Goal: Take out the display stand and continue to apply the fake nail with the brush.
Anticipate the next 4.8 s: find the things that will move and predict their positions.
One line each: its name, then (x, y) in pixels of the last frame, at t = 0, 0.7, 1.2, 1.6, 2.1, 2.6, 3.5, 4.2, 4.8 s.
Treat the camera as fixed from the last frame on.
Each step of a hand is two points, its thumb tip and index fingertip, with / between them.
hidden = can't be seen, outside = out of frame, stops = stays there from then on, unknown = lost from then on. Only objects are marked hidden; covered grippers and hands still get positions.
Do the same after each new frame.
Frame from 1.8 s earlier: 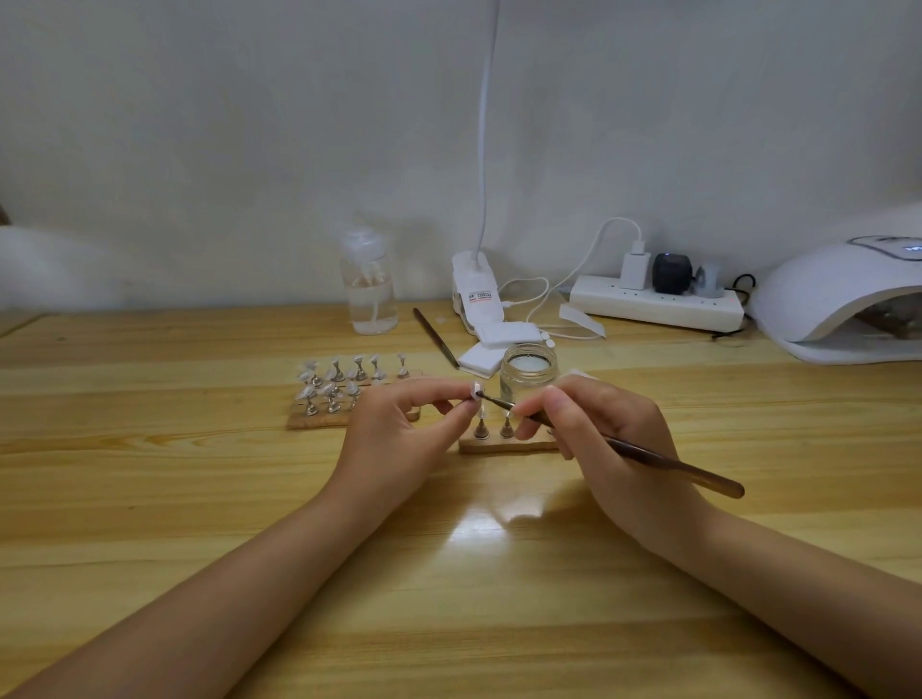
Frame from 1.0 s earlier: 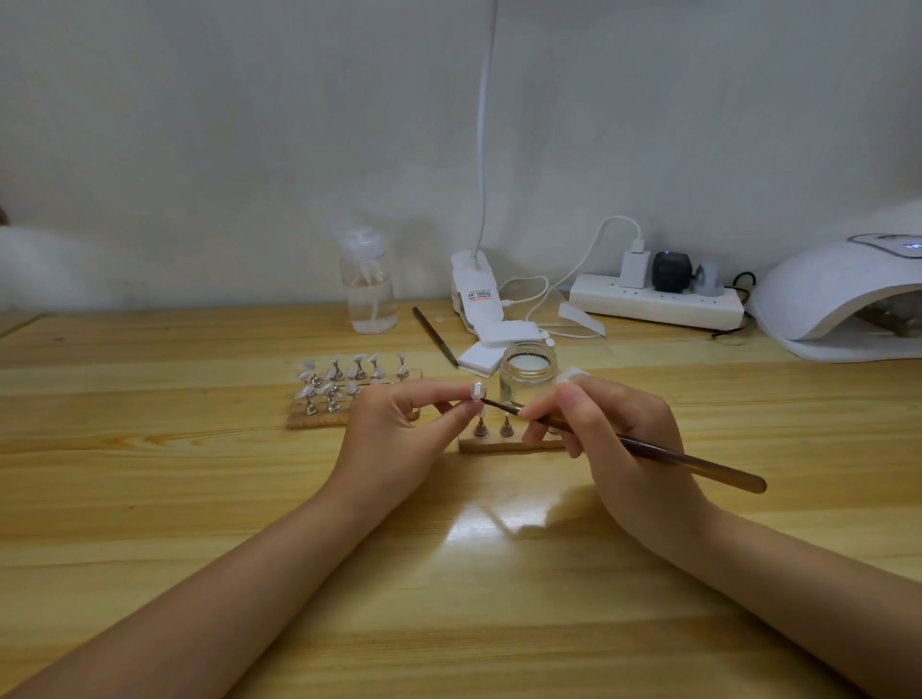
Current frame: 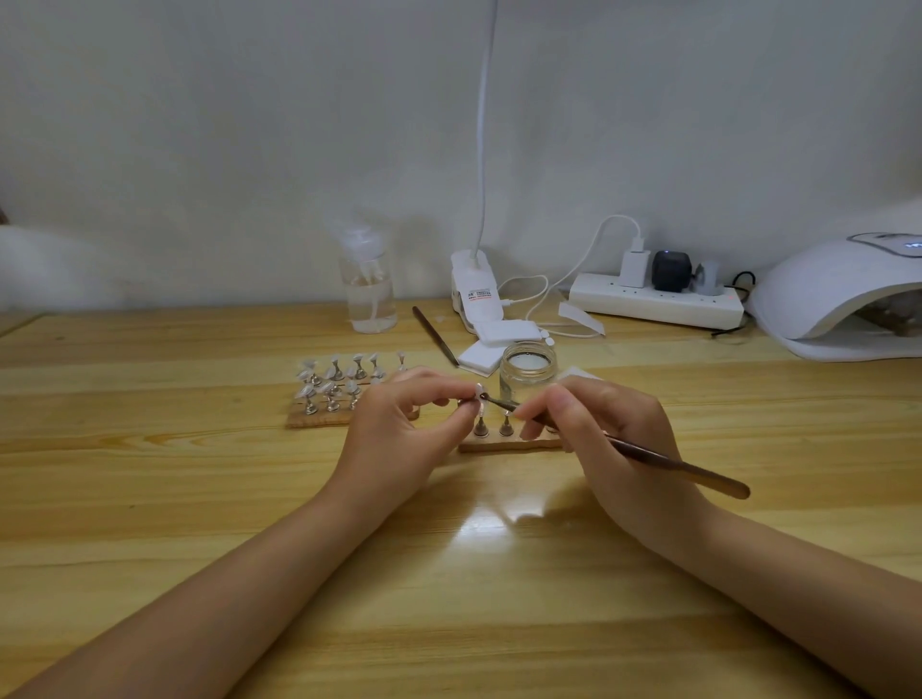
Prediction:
brown-handled nail brush: (617, 445) (636, 450) (630, 446) (605, 450) (602, 447) (606, 450) (633, 450) stops
right hand: (551, 387)/(511, 417) (559, 384)/(528, 428) (559, 380)/(525, 421) (537, 394)/(509, 415) (539, 393)/(507, 412) (539, 392)/(511, 409) (559, 381)/(528, 424) (575, 378)/(525, 417) (579, 378)/(528, 429)

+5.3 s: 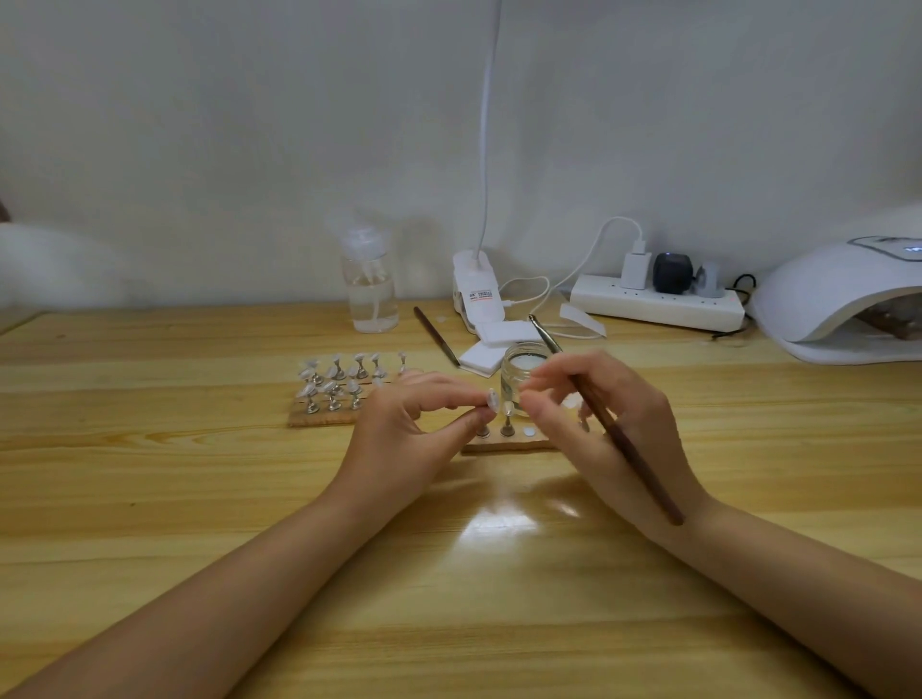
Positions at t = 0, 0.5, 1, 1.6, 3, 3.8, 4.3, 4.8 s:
brown-handled nail brush: (605, 419) (579, 426) (588, 422) (594, 415) (591, 415) (582, 436) (610, 413) (599, 293)
metal nail stand with fake nail: (481, 404) (496, 414) (512, 407) (531, 423) (518, 418) stops
metal nail stand with fake nail: hidden (557, 418) (557, 418) (557, 418) (544, 416) (516, 413) (493, 413) (478, 404)
left hand: (500, 415)/(506, 396) (509, 424)/(519, 394) (515, 427)/(516, 397) (501, 439)/(498, 368) (483, 430)/(487, 374) (523, 435)/(529, 409) (515, 418)/(521, 400) (493, 410)/(506, 390)
right hand: (521, 392)/(524, 373) (497, 429)/(509, 382) (511, 413)/(521, 377) (523, 417)/(533, 381) (535, 415)/(540, 388) (516, 417)/(519, 395) (549, 368)/(529, 357) (538, 282)/(562, 314)

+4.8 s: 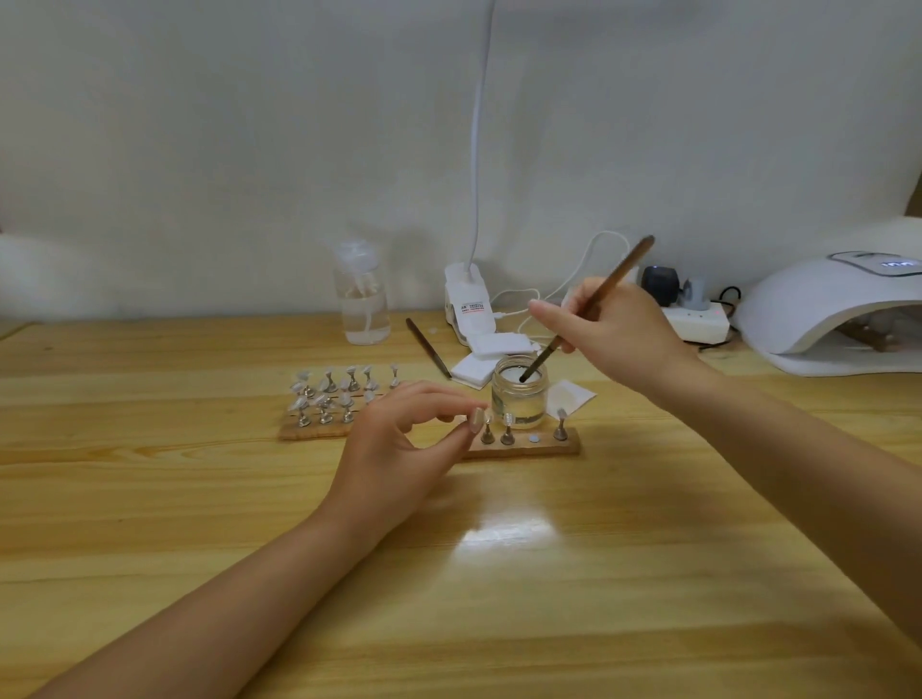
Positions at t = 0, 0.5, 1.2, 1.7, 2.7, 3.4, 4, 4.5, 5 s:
brown-handled nail brush: (586, 308) (573, 301) (635, 283) (594, 387) (599, 425) (600, 423) (599, 416) (612, 414) (595, 427)
metal nail stand with fake nail: (467, 419) (468, 412) (464, 406) (457, 403) (455, 407) stops
left hand: (483, 423)/(495, 404) (484, 423)/(493, 403) (478, 416)/(488, 405) (470, 411)/(484, 400) (465, 411)/(484, 398) (465, 413)/(484, 399) stops
right hand: (526, 297)/(550, 329) (512, 293)/(548, 320) (583, 258)/(608, 295) (533, 346)/(511, 333) (540, 362)/(504, 394) (548, 358)/(507, 395) (546, 355)/(511, 399) (569, 347)/(523, 395) (553, 360)/(508, 398)

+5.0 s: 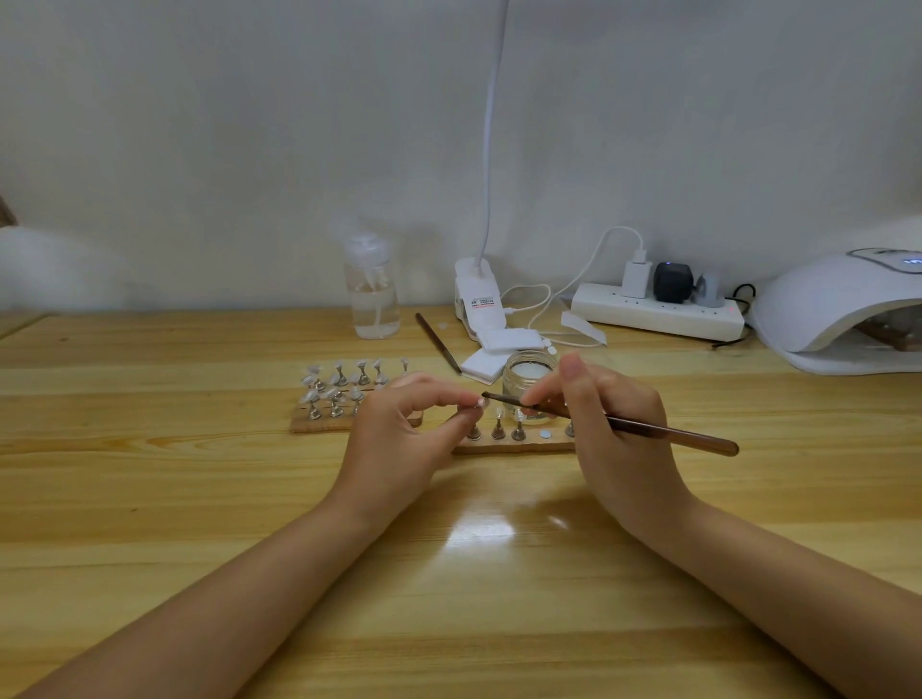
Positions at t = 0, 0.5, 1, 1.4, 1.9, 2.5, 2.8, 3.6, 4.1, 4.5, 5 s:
right hand: (569, 354)/(522, 392) (565, 355)/(527, 396) (576, 360)/(527, 405) (554, 367)/(515, 415) (556, 359)/(519, 403) (559, 357)/(522, 407) (568, 352)/(534, 406) (552, 358)/(519, 404) (551, 360)/(519, 404) (561, 352)/(525, 399) (578, 352)/(536, 390)

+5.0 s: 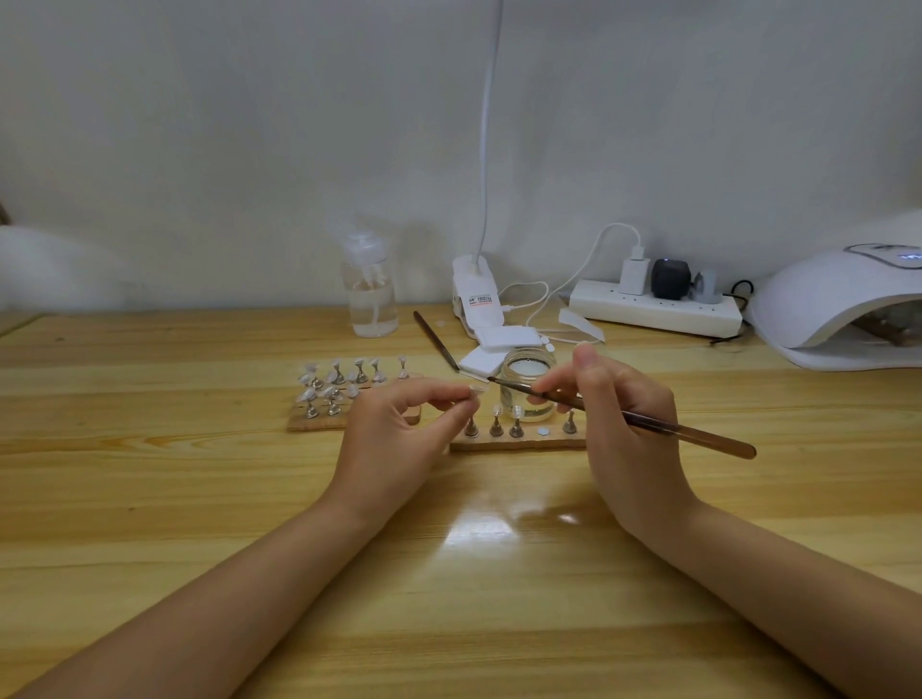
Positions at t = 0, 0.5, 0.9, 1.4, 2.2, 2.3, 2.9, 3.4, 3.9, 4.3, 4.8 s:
right hand: (575, 349)/(533, 387) (573, 355)/(531, 416) (567, 349)/(523, 396) (583, 344)/(535, 402) (579, 349)/(531, 404) (582, 345)/(535, 398) (572, 341)/(523, 397) (580, 330)/(533, 403) (587, 325)/(538, 392) (589, 334)/(537, 396) (599, 340)/(541, 392)

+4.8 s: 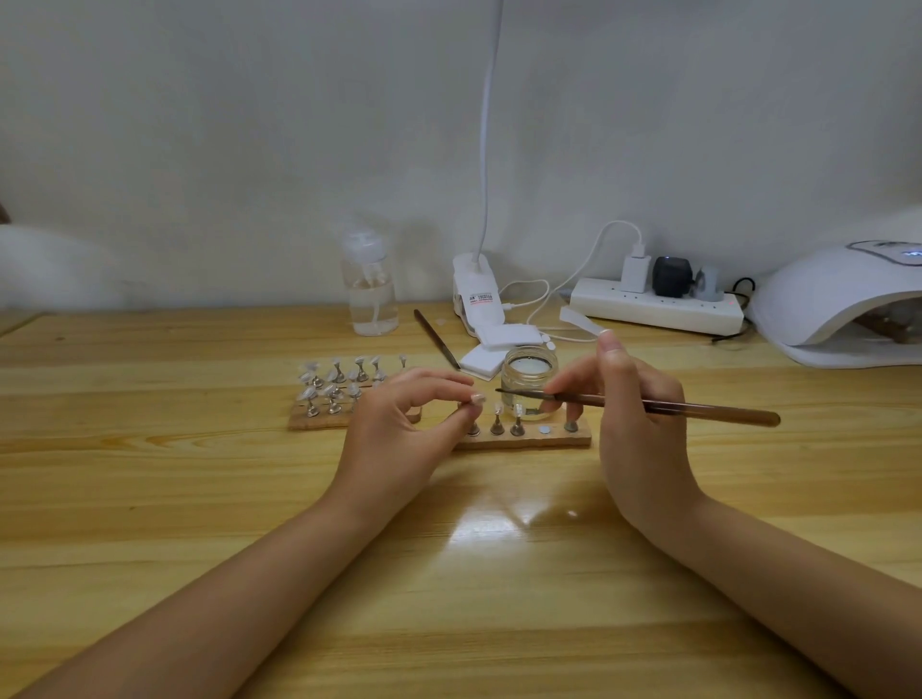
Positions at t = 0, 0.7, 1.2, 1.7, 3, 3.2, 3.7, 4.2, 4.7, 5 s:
brown-handled nail brush: (638, 405) (615, 413) (629, 410) (617, 407) (611, 377) (616, 388) (599, 410) (615, 403) (636, 379) (596, 394)
metal nail stand with fake nail: (468, 404) (471, 404) (471, 403) (473, 403) (547, 377) (552, 397) (542, 423) stops
metal nail stand with fake nail: (571, 422) (571, 422) (571, 422) (571, 422) (571, 422) (571, 422) (571, 422) (570, 417) (581, 392) (539, 390)
left hand: (484, 404)/(492, 395) (485, 411)/(490, 398) (483, 411)/(493, 398) (492, 407)/(494, 396) (505, 429)/(493, 358) (497, 430)/(481, 355) (483, 432)/(486, 376) (479, 433)/(482, 375) (478, 431)/(479, 374) (502, 424)/(503, 376)
right hand: (600, 337)/(542, 390) (565, 341)/(524, 398) (583, 339)/(531, 396) (537, 351)/(531, 377) (532, 378)/(551, 341) (545, 394)/(554, 361) (531, 419)/(537, 387) (557, 414)/(556, 385) (575, 377)/(578, 355) (530, 386)/(539, 356)

